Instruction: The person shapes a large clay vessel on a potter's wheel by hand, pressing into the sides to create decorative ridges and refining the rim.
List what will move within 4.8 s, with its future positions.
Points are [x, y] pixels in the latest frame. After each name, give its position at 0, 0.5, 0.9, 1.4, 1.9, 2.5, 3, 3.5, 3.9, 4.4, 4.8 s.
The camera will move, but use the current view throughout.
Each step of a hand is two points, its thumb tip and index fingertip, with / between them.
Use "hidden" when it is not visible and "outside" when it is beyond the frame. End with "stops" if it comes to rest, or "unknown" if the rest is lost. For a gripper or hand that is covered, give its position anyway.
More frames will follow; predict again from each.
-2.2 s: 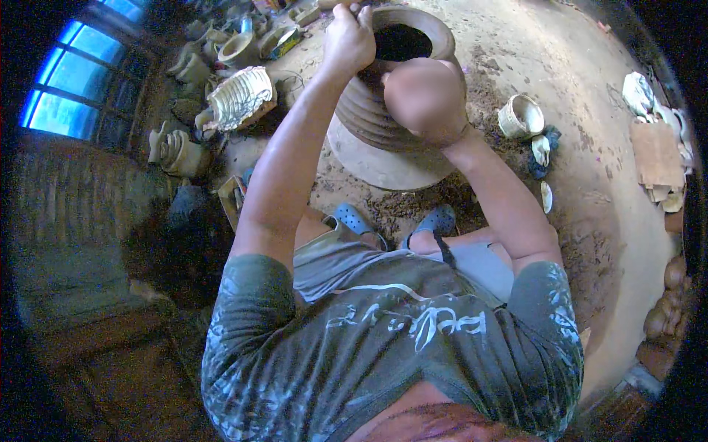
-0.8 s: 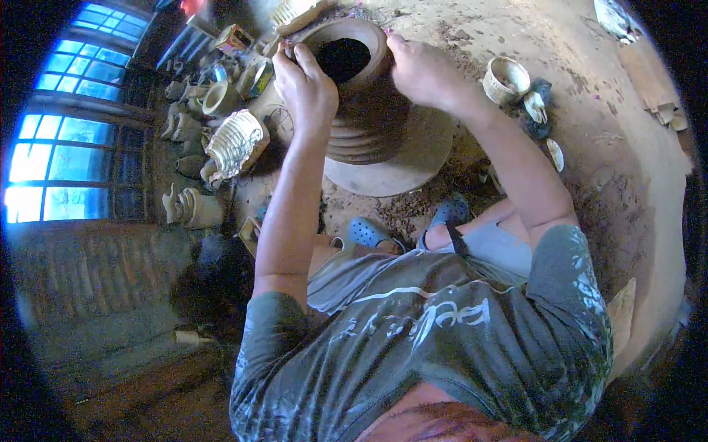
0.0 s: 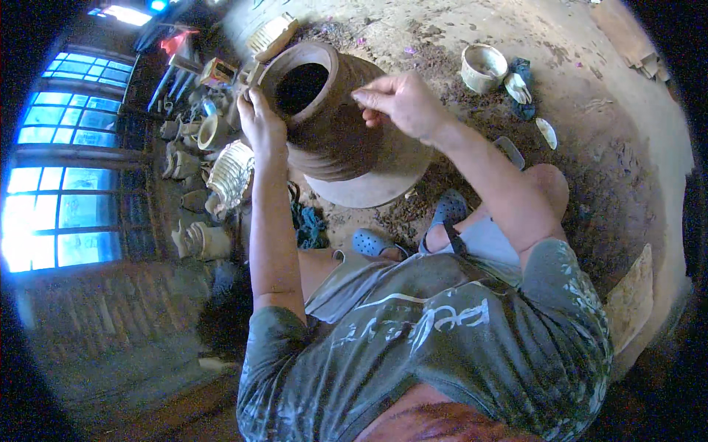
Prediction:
small roll of brown clay: [250, 80] [246, 87] [246, 123] [265, 130] [256, 111] [261, 119] [264, 126] [274, 134] [271, 139] [276, 139] [287, 156]
left hand: [252, 88]/[256, 86] [244, 92]/[252, 90] [240, 129]/[245, 120] [263, 126]/[267, 122] [258, 110]/[266, 102] [257, 107]/[264, 97] [266, 121]/[271, 120] [275, 131]/[276, 128] [270, 139]/[274, 132] [276, 139]/[280, 133] [285, 156]/[297, 157]
right hand: [356, 88]/[356, 102] [354, 113]/[315, 86] [364, 150]/[362, 143] [347, 110]/[351, 100] [327, 119]/[349, 66] [369, 64]/[367, 55] [352, 137]/[357, 109] [339, 156]/[350, 98] [361, 141]/[352, 102] [342, 151]/[350, 106] [325, 178]/[311, 154]

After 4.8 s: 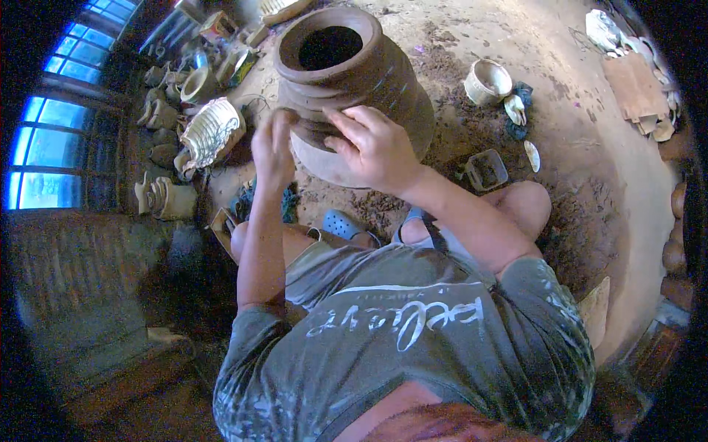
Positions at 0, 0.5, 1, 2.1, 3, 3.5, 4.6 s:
small roll of brown clay: [288, 116] [359, 159] [342, 141] hidden [285, 25] [281, 30] [380, 183]
left hand: [287, 116]/[297, 120] [368, 160]/[374, 162] [320, 121]/[337, 133] [295, 14]/[295, 11] [296, 26]/[286, 35] [293, 30]/[280, 32] [384, 186]/[392, 188]
right hand: [331, 145]/[323, 116] [379, 175]/[372, 157] [391, 129]/[392, 117] [370, 94]/[391, 88] [383, 121]/[393, 73] [344, 169]/[344, 127] [393, 194]/[389, 180]

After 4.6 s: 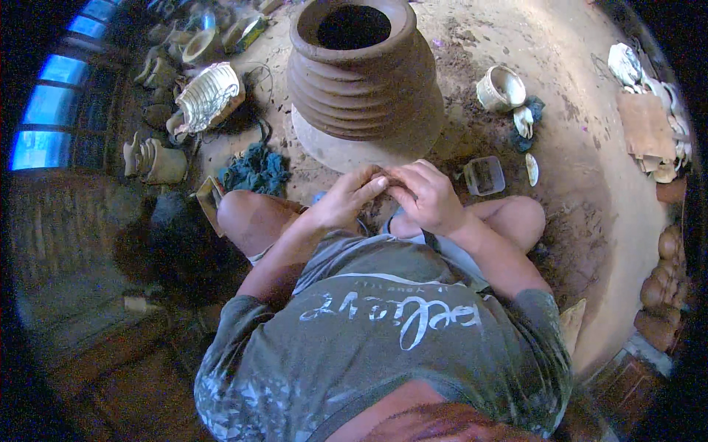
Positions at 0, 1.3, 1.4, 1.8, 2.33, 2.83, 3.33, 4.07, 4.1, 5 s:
small roll of brown clay: [382, 177] hidden hidden hidden outside [333, 117] [370, 192] hidden hidden hidden
left hand: [386, 180]/[392, 183] [343, 1]/outside outside [359, 2]/outside [368, 6]/outside [351, 126]/[339, 117] [372, 178]/[369, 195] [305, 88]/[257, 55] [304, 91]/[256, 56] [295, 90]/[252, 54]
right hand: [393, 190]/[392, 176] [389, 96]/[414, 98] [402, 90]/[420, 86] [419, 104]/[421, 83] [368, 149]/[402, 95] [377, 169]/[380, 157] [384, 202]/[379, 188] [527, 295]/[520, 304] [527, 294]/[520, 304] [530, 296]/[526, 307]

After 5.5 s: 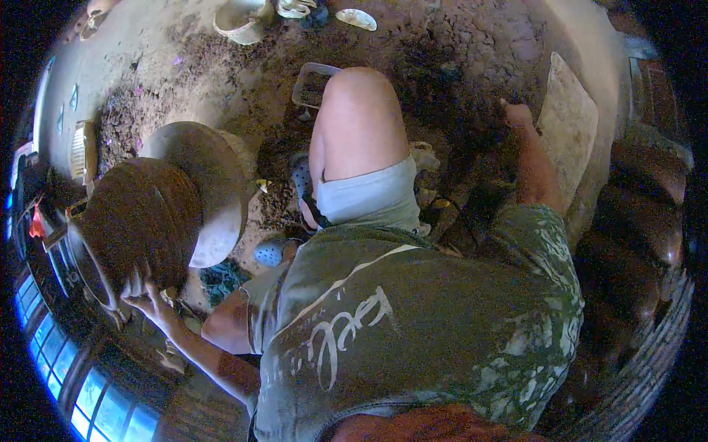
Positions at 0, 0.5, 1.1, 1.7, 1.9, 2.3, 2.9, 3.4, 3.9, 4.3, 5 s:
lump of dark wet clay: [504, 108] [485, 125] hidden hidden hidden [444, 33] [218, 246] [176, 288] [203, 277] [223, 270] [247, 251]
left hand: [148, 285]/[123, 297] [150, 288]/[127, 301] [159, 282]/[132, 290] [163, 273]/[129, 287] [153, 261]/[115, 281] [204, 255]/[189, 218] [188, 219]/[206, 157] [160, 303]/[141, 201] [157, 293]/[146, 202] [186, 270]/[184, 197] [206, 233]/[256, 199]
right hand: [504, 113]/[507, 116] [482, 122]/[490, 123] [479, 104]/[480, 116] [475, 119]/[489, 117] [468, 127]/[482, 125] [429, 24]/[429, 30] [222, 289]/[168, 226] [217, 313]/[150, 238] [197, 324]/[137, 261] [211, 291]/[163, 214] [251, 248]/[237, 236]

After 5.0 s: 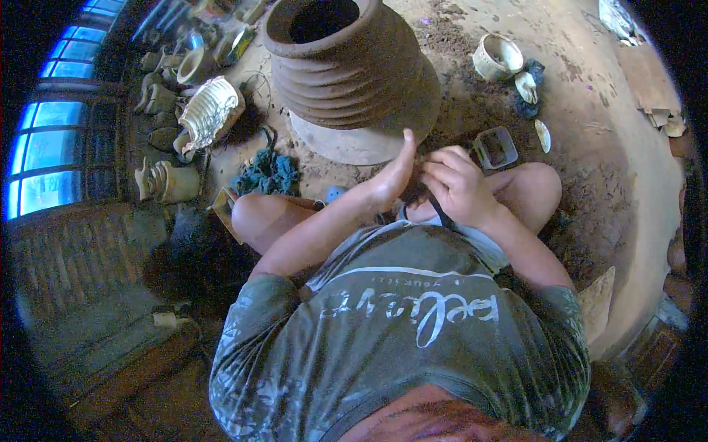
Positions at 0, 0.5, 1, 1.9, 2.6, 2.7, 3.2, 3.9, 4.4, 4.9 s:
lump of dark wet clay: [417, 177] [419, 181] [306, 45] hidden outside outside outside outside [375, 157] [386, 145]
left hand: [406, 131]/[441, 158] [423, 169]/[426, 186] [336, 49]/[327, 34] outside outside outside outside outside [373, 146]/[383, 161] [378, 134]/[374, 134]
right hand: [424, 178]/[425, 161] [430, 184]/[430, 167] [454, 136]/[454, 125] [381, 114]/[393, 111] [434, 63]/[435, 60] [426, 82]/[425, 75] [370, 149]/[378, 124] [365, 162]/[365, 143] [387, 174]/[389, 160] [404, 151]/[403, 137]

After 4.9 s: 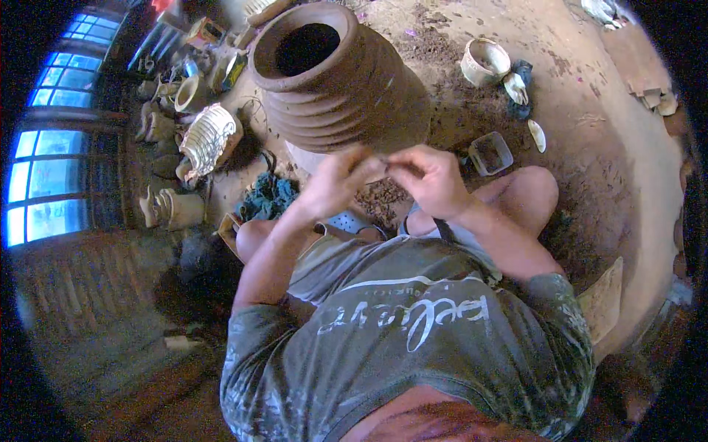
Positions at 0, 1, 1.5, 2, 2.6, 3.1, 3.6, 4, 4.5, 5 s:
lump of dark wet clay: [378, 165] hidden hidden [263, 37] [260, 36] [362, 163] [365, 151] hidden hidden hidden
left hand: [370, 155]/[366, 155] [281, 33]/[275, 10] [284, 29]/[274, 21] [279, 35]/[257, 37] [275, 33]/[253, 36] [354, 152]/[364, 146] [361, 142]/[358, 150] [274, 18]/[249, 22] [296, 19]/outside [303, 28]/[282, 6]
right hand: [396, 170]/[394, 156] [366, 129]/[385, 123] [418, 86]/[415, 73] [367, 162]/[382, 114] [361, 171]/[373, 129] [378, 184]/[366, 156] [389, 155]/[384, 139] [392, 115]/[396, 106] [366, 122]/[373, 113] [376, 114]/[396, 110]

